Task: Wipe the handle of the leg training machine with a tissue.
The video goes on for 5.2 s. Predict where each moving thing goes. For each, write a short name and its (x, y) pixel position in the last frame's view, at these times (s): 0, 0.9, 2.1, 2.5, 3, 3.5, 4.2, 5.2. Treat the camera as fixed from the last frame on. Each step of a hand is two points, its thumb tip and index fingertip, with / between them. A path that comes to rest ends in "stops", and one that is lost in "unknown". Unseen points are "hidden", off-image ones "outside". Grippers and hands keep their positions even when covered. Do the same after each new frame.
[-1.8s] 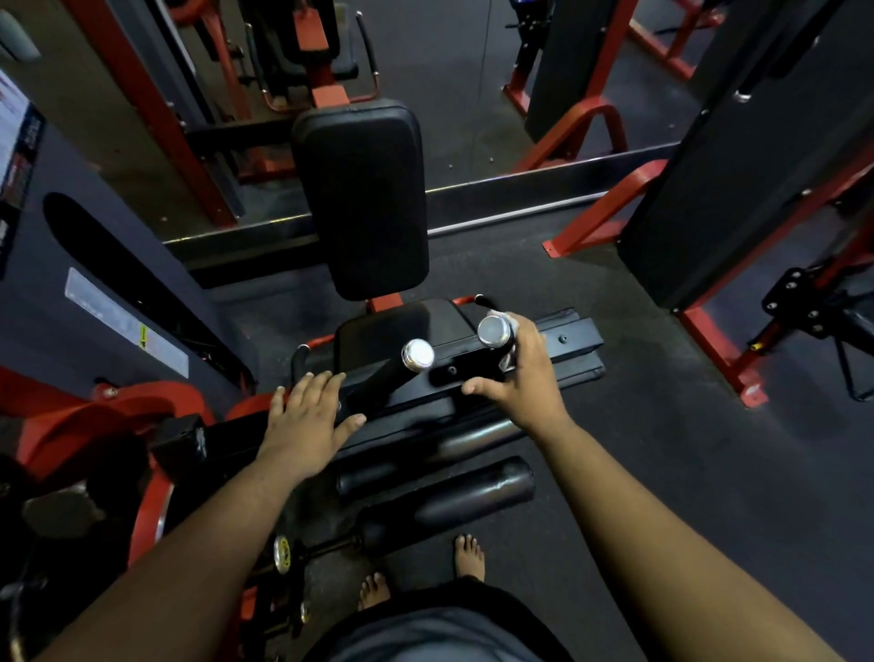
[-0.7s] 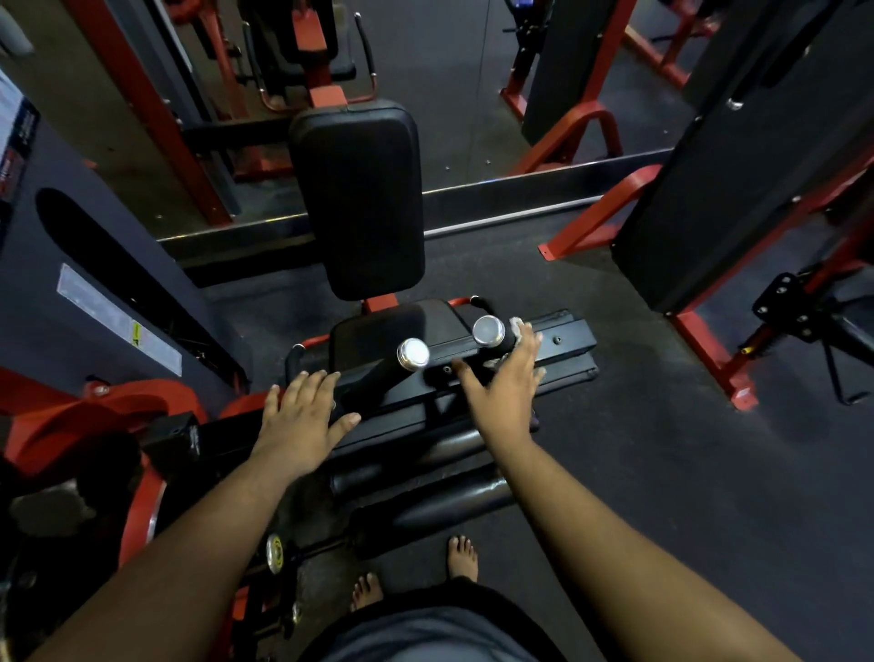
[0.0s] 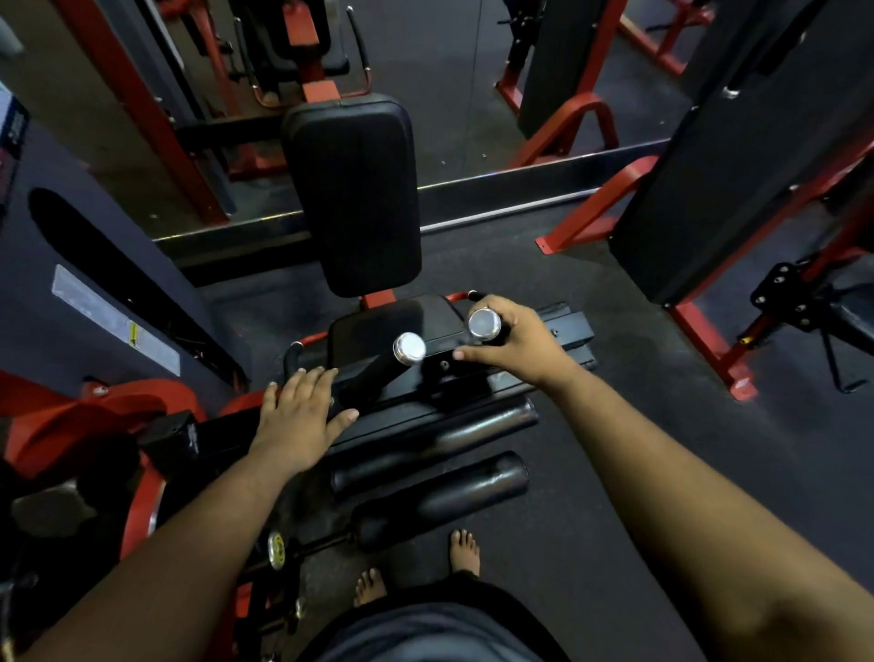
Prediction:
white tissue: hidden (507, 320) (464, 399) (392, 454) (392, 455) (434, 500) (430, 530) (326, 511)
left hand: (353, 406)/(329, 367) (353, 406)/(331, 366) (350, 410)/(324, 359) (392, 462)/(395, 443) (388, 465)/(385, 460) (393, 477)/(409, 487) (412, 516)/(407, 514) (270, 500)/(283, 500)
right hand: (457, 357)/(473, 334) (492, 373)/(511, 320) (478, 394)/(478, 394) (391, 438)/(399, 445) (383, 473)/(389, 462) (482, 493)/(479, 497) (411, 456)/(401, 438) (378, 457)/(353, 446)

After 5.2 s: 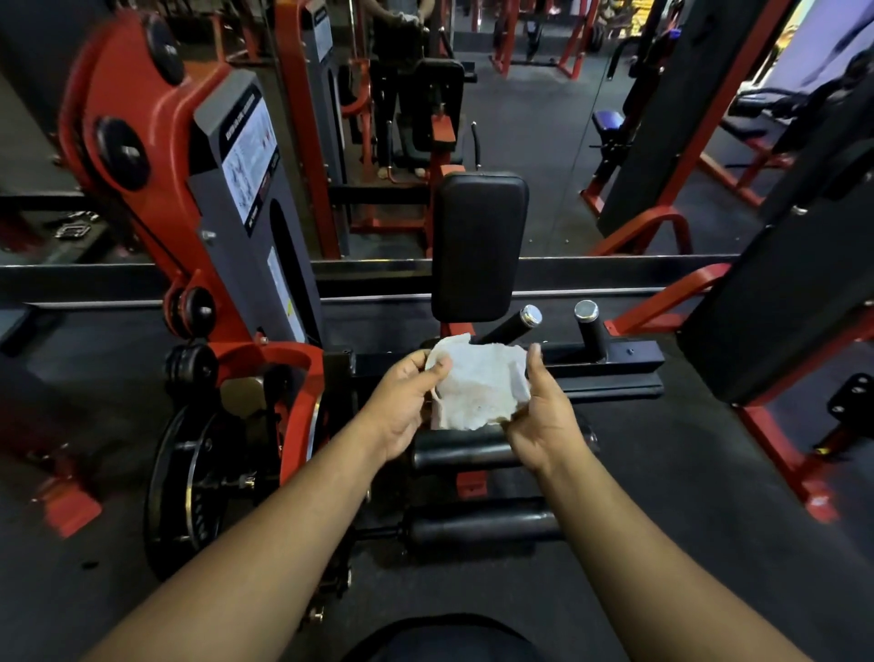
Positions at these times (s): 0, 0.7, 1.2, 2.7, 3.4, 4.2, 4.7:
white tissue: (478, 382) (454, 381) (466, 378) (444, 347) (469, 375) (517, 376) (509, 305)
left hand: (450, 361)/(456, 364) (415, 341)/(415, 331) (412, 349)/(432, 338) (460, 319)/(449, 330) (458, 367)/(468, 365) (507, 371)/(514, 353) (465, 363)/(459, 339)
right hand: (524, 346)/(493, 356) (497, 368)/(514, 356) (525, 359)/(513, 341) (467, 374)/(475, 328) (487, 360)/(479, 357) (539, 352)/(524, 351) (528, 316)/(518, 298)

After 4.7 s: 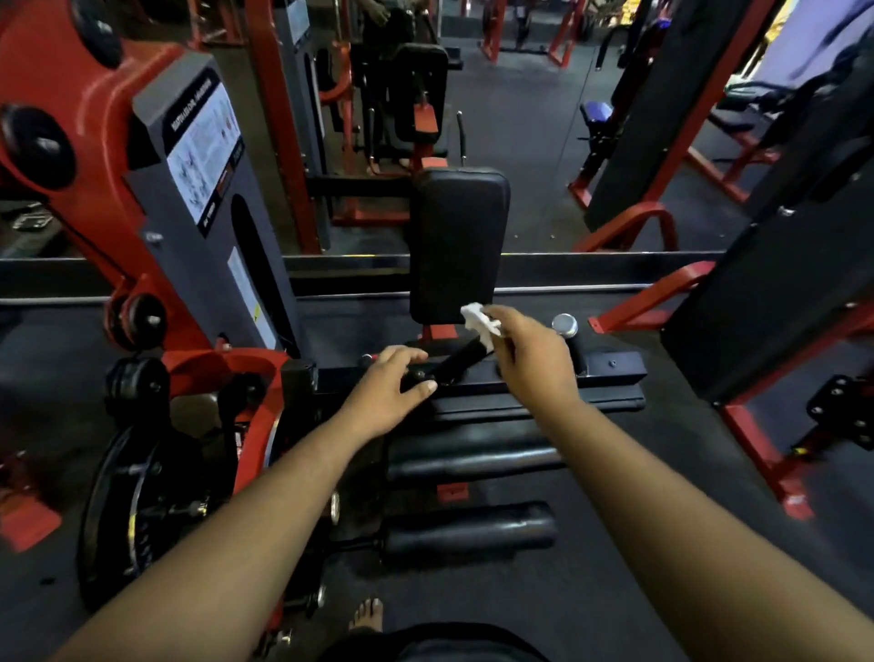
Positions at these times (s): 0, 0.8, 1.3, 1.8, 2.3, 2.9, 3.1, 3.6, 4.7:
white tissue: (479, 324) (457, 378) hidden hidden hidden (517, 383) (480, 357) (489, 345) (476, 336)
left hand: (433, 384)/(427, 356) (405, 374)/(400, 344) (405, 374)/(400, 345) (406, 375)/(399, 349) stops
right hand: (500, 336)/(490, 316) (460, 375)/(484, 347) (461, 360)/(467, 353) (451, 374)/(454, 357) (442, 366)/(446, 357) (529, 381)/(527, 370) (494, 329)/(499, 329) (477, 320)/(486, 326) (464, 331)/(473, 328)

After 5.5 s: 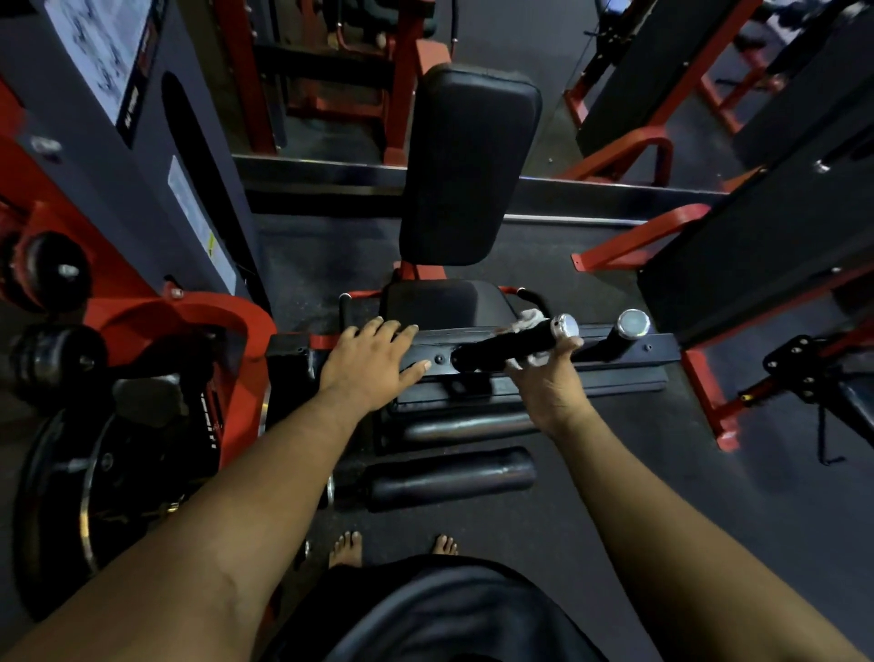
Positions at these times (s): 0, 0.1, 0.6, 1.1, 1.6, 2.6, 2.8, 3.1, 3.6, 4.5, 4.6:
white tissue: (529, 329) (527, 326) (501, 375) (491, 347) (489, 406) (758, 461) (766, 429) (756, 376) (708, 305) (558, 347) (559, 353)
left hand: (424, 360)/(407, 323) (423, 360)/(406, 323) (424, 360)/(407, 325) (425, 362)/(409, 325) (423, 380)/(417, 345) (704, 475)/(678, 436) (715, 432)/(685, 401) (719, 379)/(684, 357) (672, 338)/(630, 335) (560, 360)/(536, 370) (550, 363)/(525, 371)
right hand: (560, 325)/(521, 318) (556, 317)/(517, 319) (492, 374)/(499, 390) (524, 342)/(529, 349) (507, 433)/(480, 407) (762, 463)/(751, 454) (766, 429)/(759, 431) (759, 377)/(755, 379) (707, 308)/(715, 308) (563, 338)/(545, 347) (566, 350)/(546, 353)

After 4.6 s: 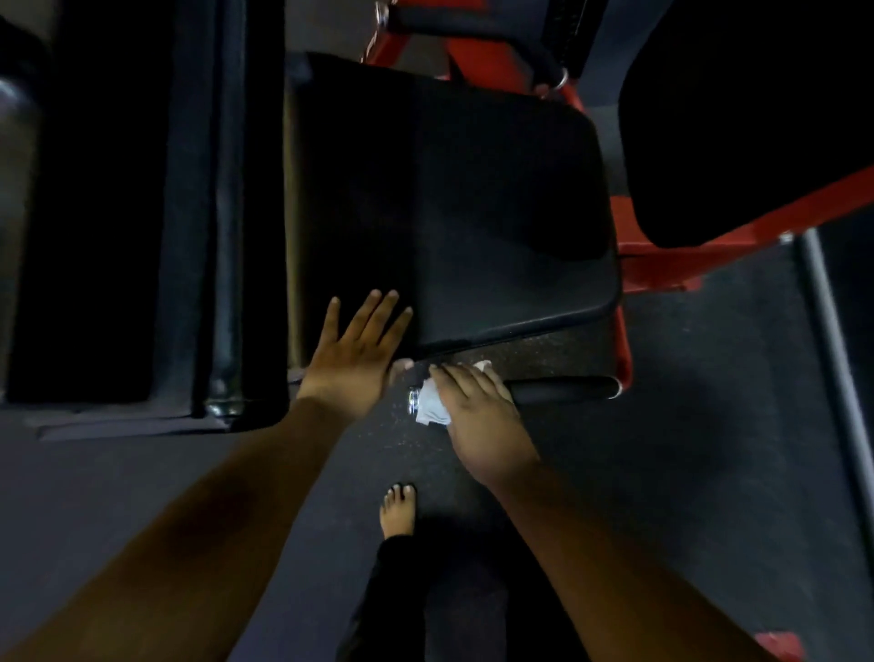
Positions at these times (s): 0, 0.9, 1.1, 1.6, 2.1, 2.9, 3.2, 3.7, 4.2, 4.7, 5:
white tissue: (437, 399) (412, 395) (467, 393) (485, 386) (558, 381) (497, 382) (472, 382) (632, 385) (571, 370) (575, 372) (546, 399)
left hand: (405, 362)/(399, 317) (434, 320)/(428, 261) stops
right hand: (444, 417)/(437, 367) (389, 405)/(433, 394) (461, 400)/(475, 382) (480, 395)/(477, 378) (563, 381)/(543, 379) (501, 382)/(497, 379) (428, 391)/(425, 378) (621, 376)/(606, 369) (620, 368)/(585, 371) (616, 355)/(592, 369) (588, 368)/(566, 380)

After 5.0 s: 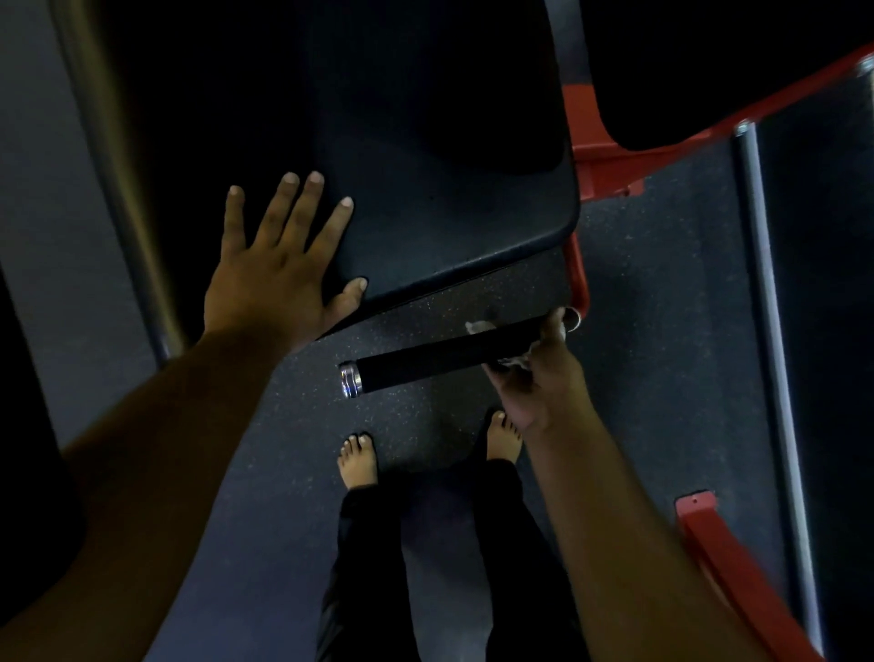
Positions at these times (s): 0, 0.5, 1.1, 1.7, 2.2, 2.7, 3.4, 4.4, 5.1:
white tissue: (503, 348) (455, 334) (537, 359) (571, 316) (563, 299) (515, 374) (479, 322) (515, 351) (550, 292)
right hand: (547, 309)/(522, 323) (472, 410)/(473, 357) (528, 352)/(540, 343) (552, 298)/(527, 312) (548, 282)/(528, 283) (360, 369)/(427, 348) (475, 297)/(489, 289) (538, 357)/(516, 319) (571, 278)/(549, 274)

